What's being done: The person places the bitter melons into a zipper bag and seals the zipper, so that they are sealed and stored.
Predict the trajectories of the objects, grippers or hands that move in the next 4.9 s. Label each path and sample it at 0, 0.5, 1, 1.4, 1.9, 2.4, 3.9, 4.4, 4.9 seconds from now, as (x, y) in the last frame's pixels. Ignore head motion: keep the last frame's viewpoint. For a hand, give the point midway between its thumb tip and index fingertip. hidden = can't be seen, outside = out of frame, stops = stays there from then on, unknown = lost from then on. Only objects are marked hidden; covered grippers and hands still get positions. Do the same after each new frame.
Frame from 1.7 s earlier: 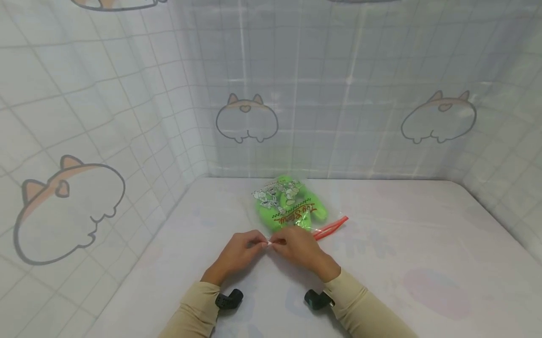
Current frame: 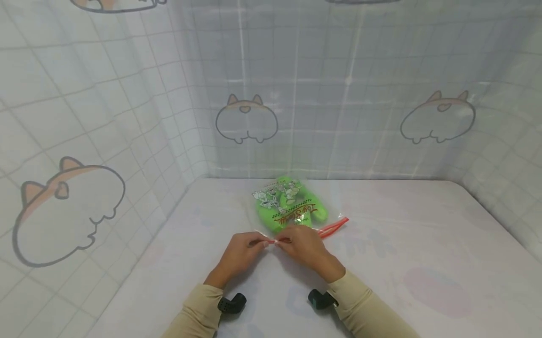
right hand: (264, 244) (270, 242) (276, 240) (281, 238) (288, 235) (292, 234) (309, 230) stops

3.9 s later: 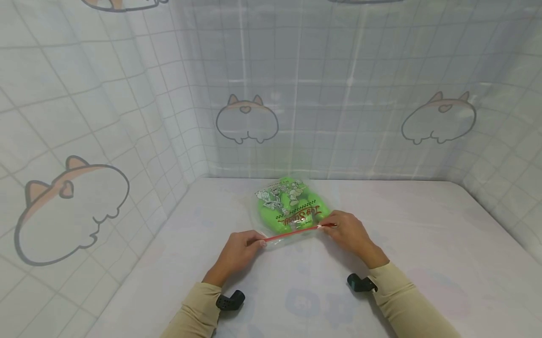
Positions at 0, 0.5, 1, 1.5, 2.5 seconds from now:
right hand: (311, 230) (310, 230) (310, 231) (317, 229) (326, 225)

